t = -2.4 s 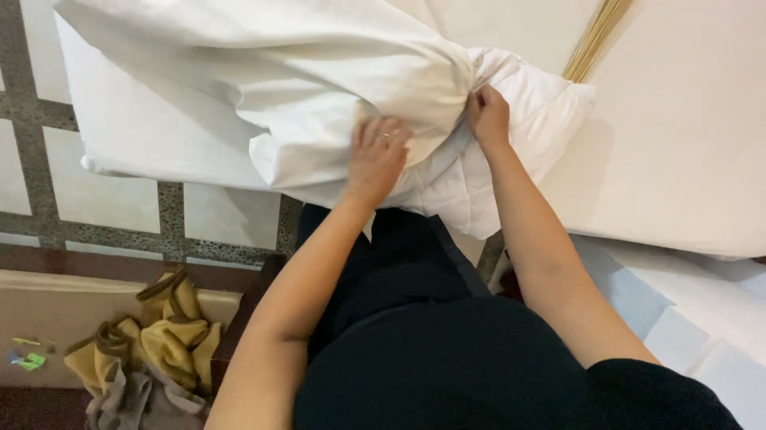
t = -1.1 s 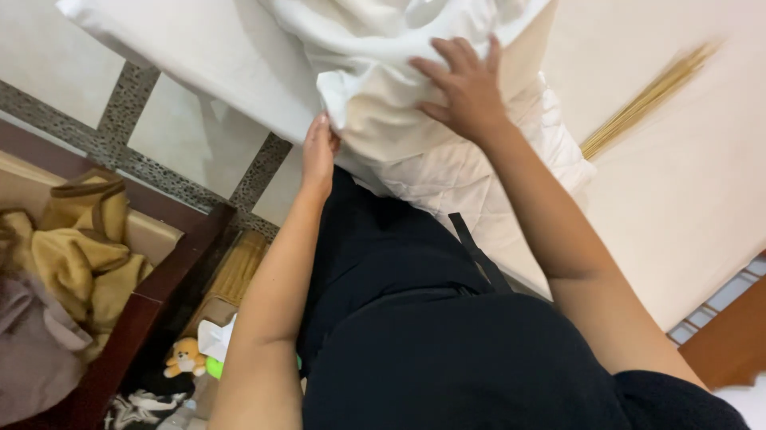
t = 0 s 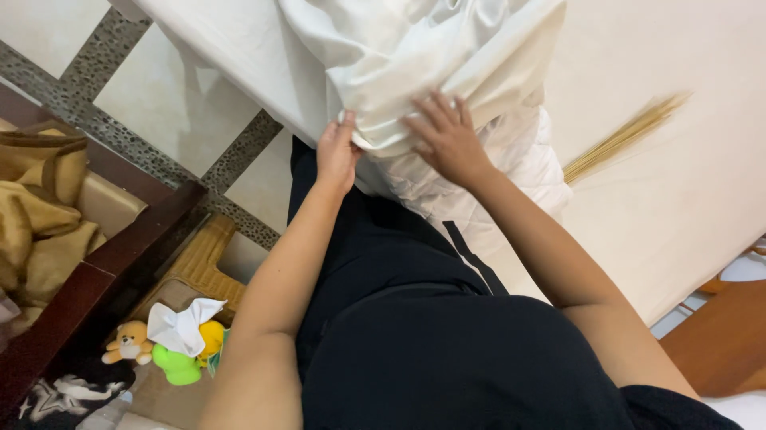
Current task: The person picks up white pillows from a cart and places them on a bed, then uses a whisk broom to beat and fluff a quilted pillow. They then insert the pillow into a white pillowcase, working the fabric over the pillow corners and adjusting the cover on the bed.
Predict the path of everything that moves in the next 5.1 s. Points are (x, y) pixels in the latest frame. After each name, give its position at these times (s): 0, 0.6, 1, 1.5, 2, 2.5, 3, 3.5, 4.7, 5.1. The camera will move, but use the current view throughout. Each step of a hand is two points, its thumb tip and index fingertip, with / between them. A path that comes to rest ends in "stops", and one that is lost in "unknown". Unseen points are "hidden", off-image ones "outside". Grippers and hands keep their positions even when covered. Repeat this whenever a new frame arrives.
white quilted pillow: (461, 143) (465, 157) (470, 155) (480, 147) (501, 183) (498, 183) (510, 188) (654, 112) (484, 120) (469, 148)
white pillowcase: (425, 66) (413, 79) (421, 71) (421, 60) (432, 46) (429, 26) (452, 31) outside (414, 30) (419, 33)
left hand: (351, 115)/(362, 117) (364, 165)/(358, 166) (355, 127)/(340, 98) (365, 134)/(360, 125) (455, 124)/(466, 122) (467, 117)/(491, 109) (398, 104)/(436, 96) outside (434, 146)/(438, 144) (437, 124)/(445, 100)
right hand: (412, 153)/(400, 126) (451, 164)/(449, 159) (481, 119)/(477, 117) (517, 46)/(530, 36) (502, 165)/(510, 132) (503, 162)/(509, 131) (531, 195)/(546, 193) (636, 209)/(653, 230) (527, 110)/(533, 95) (482, 108)/(485, 107)

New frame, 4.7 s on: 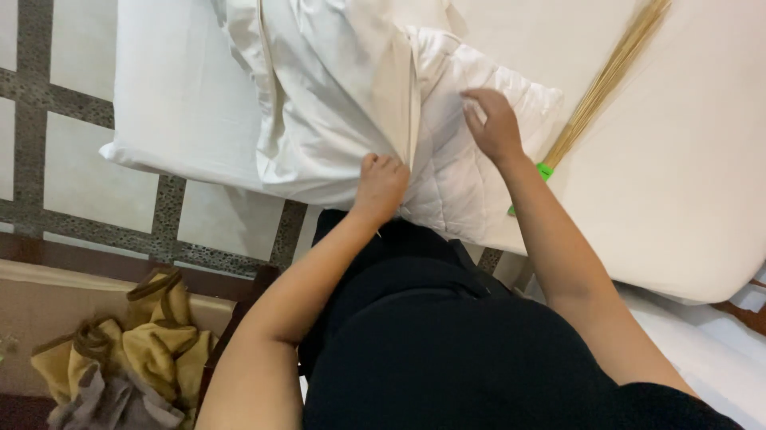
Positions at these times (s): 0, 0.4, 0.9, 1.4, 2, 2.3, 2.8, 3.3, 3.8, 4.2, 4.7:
white quilted pillow: (431, 137) (431, 165) (452, 167) (445, 161) (434, 168) (422, 160) (403, 149) (386, 150) (403, 144) (394, 145) (404, 141)
white pillowcase: (335, 102) (341, 100) (347, 113) (345, 116) (373, 108) (364, 115) (344, 105) (333, 110) (350, 96) (349, 102) (367, 99)
left hand: (399, 179)/(401, 175) (388, 164)/(383, 143) (433, 147)/(432, 147) (441, 174)/(443, 175) (384, 172)/(379, 172) (423, 223)/(418, 220) (285, 162)/(259, 168) (370, 189)/(346, 167) (327, 151)/(315, 151) (338, 167)/(301, 145) (332, 112)/(318, 118)
right hand: (467, 108)/(466, 94) (430, 124)/(436, 118) (427, 148)/(423, 130) (446, 127)/(447, 131) (477, 127)/(478, 129) (462, 112)/(467, 96) (347, 97)/(310, 86) (389, 116)/(371, 98) (394, 136)/(385, 127) (380, 149)/(382, 149) (403, 186)/(402, 182)

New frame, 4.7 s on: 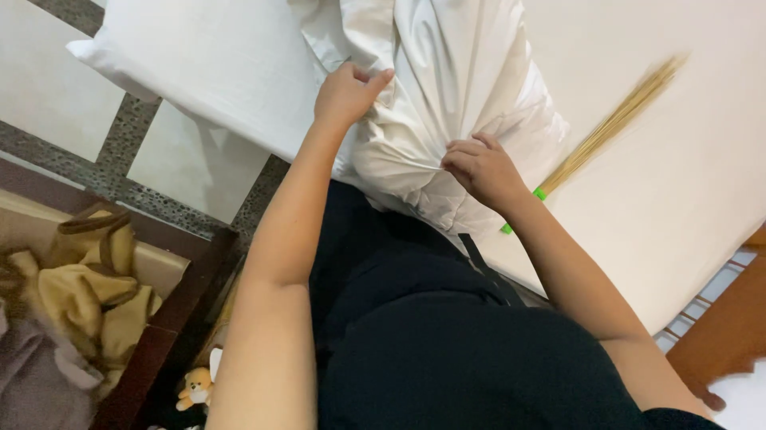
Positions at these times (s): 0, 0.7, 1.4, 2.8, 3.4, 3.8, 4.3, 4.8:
white quilted pillow: (455, 125) (436, 130) (447, 145) (432, 144) (430, 149) (429, 159) (433, 150) (432, 142)
white pillowcase: (431, 72) (380, 74) (385, 92) (396, 97) (393, 103) (392, 114) (391, 107) (386, 101)
left hand: (384, 75)/(362, 79) (325, 149)/(321, 131) (370, 155)/(347, 139) (356, 150)/(340, 141) (338, 149)/(329, 141) (356, 146)/(344, 137) (338, 160)/(331, 158) (346, 164)/(339, 159)
right hand: (446, 170)/(445, 166) (394, 143)/(393, 141) (386, 180)/(385, 174) (341, 138)/(345, 129) (349, 155)/(343, 147) (340, 149)/(342, 148) (362, 141)/(343, 132) (386, 163)/(387, 166)

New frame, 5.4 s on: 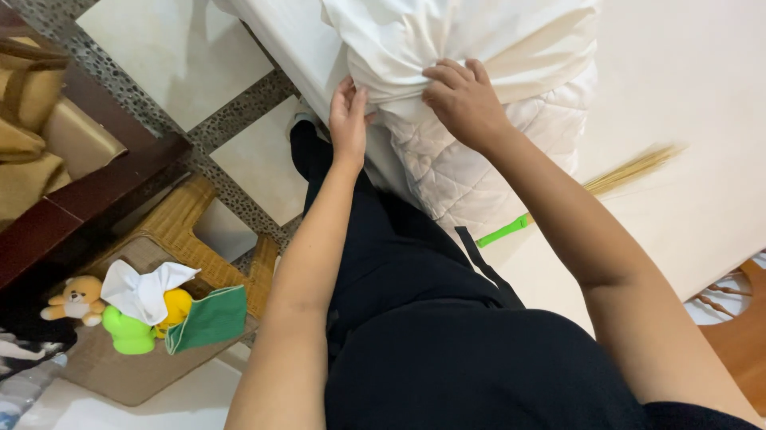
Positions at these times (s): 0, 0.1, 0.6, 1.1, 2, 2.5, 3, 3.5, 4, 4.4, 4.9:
white quilted pillow: (491, 113) (490, 113) (490, 113) (493, 117) (492, 126) (509, 126) (512, 112) (557, 124) (547, 144) (547, 155) (553, 158)
white pillowcase: (461, 48) (460, 48) (466, 48) (452, 64) (459, 65) (470, 55) (472, 2) (504, 23) (499, 34) (495, 62) (504, 63)
left hand: (359, 92)/(356, 76) (364, 79)/(364, 71) (379, 101)/(387, 106) (400, 141)/(405, 140) (417, 151)/(413, 148) (456, 133)/(460, 115) (451, 138)/(452, 129) (572, 38)/outside (501, 109)/(536, 98) (526, 74)/(543, 79) (554, 51)/(562, 45)
right hand: (429, 104)/(432, 101) (425, 99)/(423, 80) (377, 66)/(390, 63) (428, 114)/(414, 100) (512, 85)/(515, 88) (532, 98)/(536, 99) (533, 36)/(538, 38) (504, 148)/(504, 145) (560, 81)/(537, 86) (531, 148)/(531, 129) (546, 129)/(544, 121)

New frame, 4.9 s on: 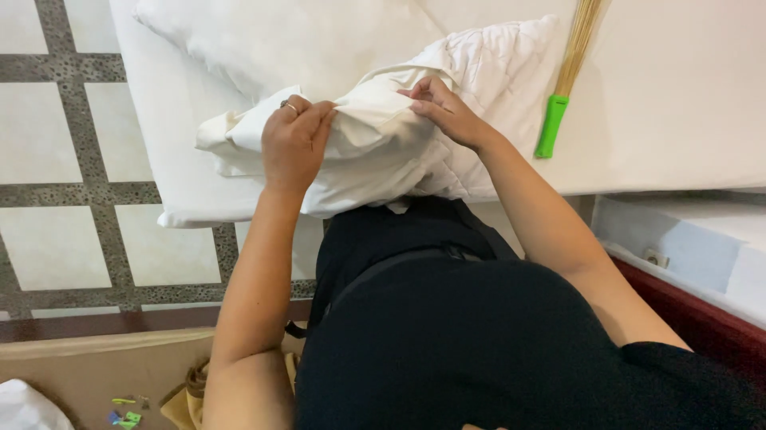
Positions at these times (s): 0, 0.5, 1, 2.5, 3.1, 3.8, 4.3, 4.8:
white quilted pillow: (431, 125) (429, 124) (423, 125) (438, 115) (443, 128) (407, 109) (415, 94) (420, 91)
white pillowcase: (335, 137) (334, 136) (327, 120) (342, 116) (355, 139) (320, 108) (328, 78) (336, 67)
left hand: (335, 116)/(333, 110) (363, 75)/(364, 76) (353, 122)/(342, 96) (353, 156)/(357, 138) (303, 171)/(292, 156) (304, 178)/(298, 187) (320, 78)/(306, 105) (329, 63)/(316, 88)
right hand: (415, 108)/(414, 99) (397, 105)/(401, 114) (415, 68)/(409, 86) (421, 87)/(421, 85) (447, 50)/(461, 67) (434, 145)/(445, 113) (390, 134)/(395, 126) (373, 135)/(377, 131)

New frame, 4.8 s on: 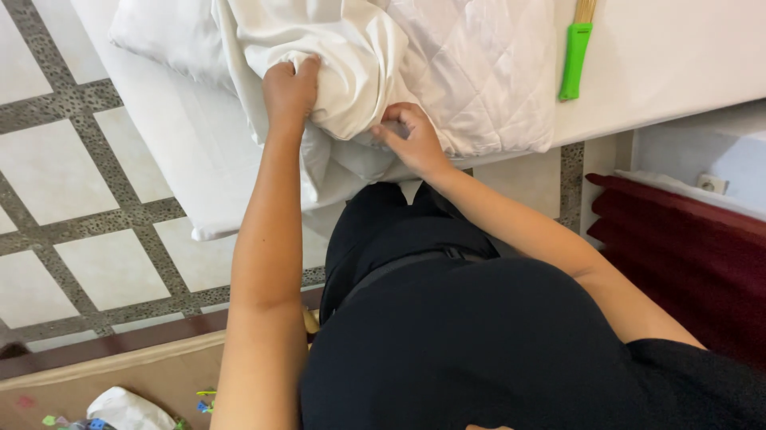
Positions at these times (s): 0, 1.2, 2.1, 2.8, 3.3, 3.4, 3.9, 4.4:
white quilted pillow: (419, 66) (413, 73) (410, 71) (447, 105) (497, 2) outside (397, 98) (395, 100)
white pillowcase: (323, 60) (317, 85) (314, 75) (340, 121) (294, 46) (285, 48) (305, 92) (301, 96)
left hand: (315, 58)/(307, 87) (309, 183)/(298, 192) (273, 118)/(238, 82) (310, 140)/(301, 108) (241, 106)/(232, 136) (252, 119)/(245, 138) (311, 195)/(306, 186) (360, 102)/(359, 102)
right hand: (377, 127)/(380, 120) (433, 108)/(439, 93) outside (487, 103)/(500, 70) (633, 6)/outside (591, 59)/(631, 33) (483, 149)/(469, 115) (478, 137)/(459, 109)

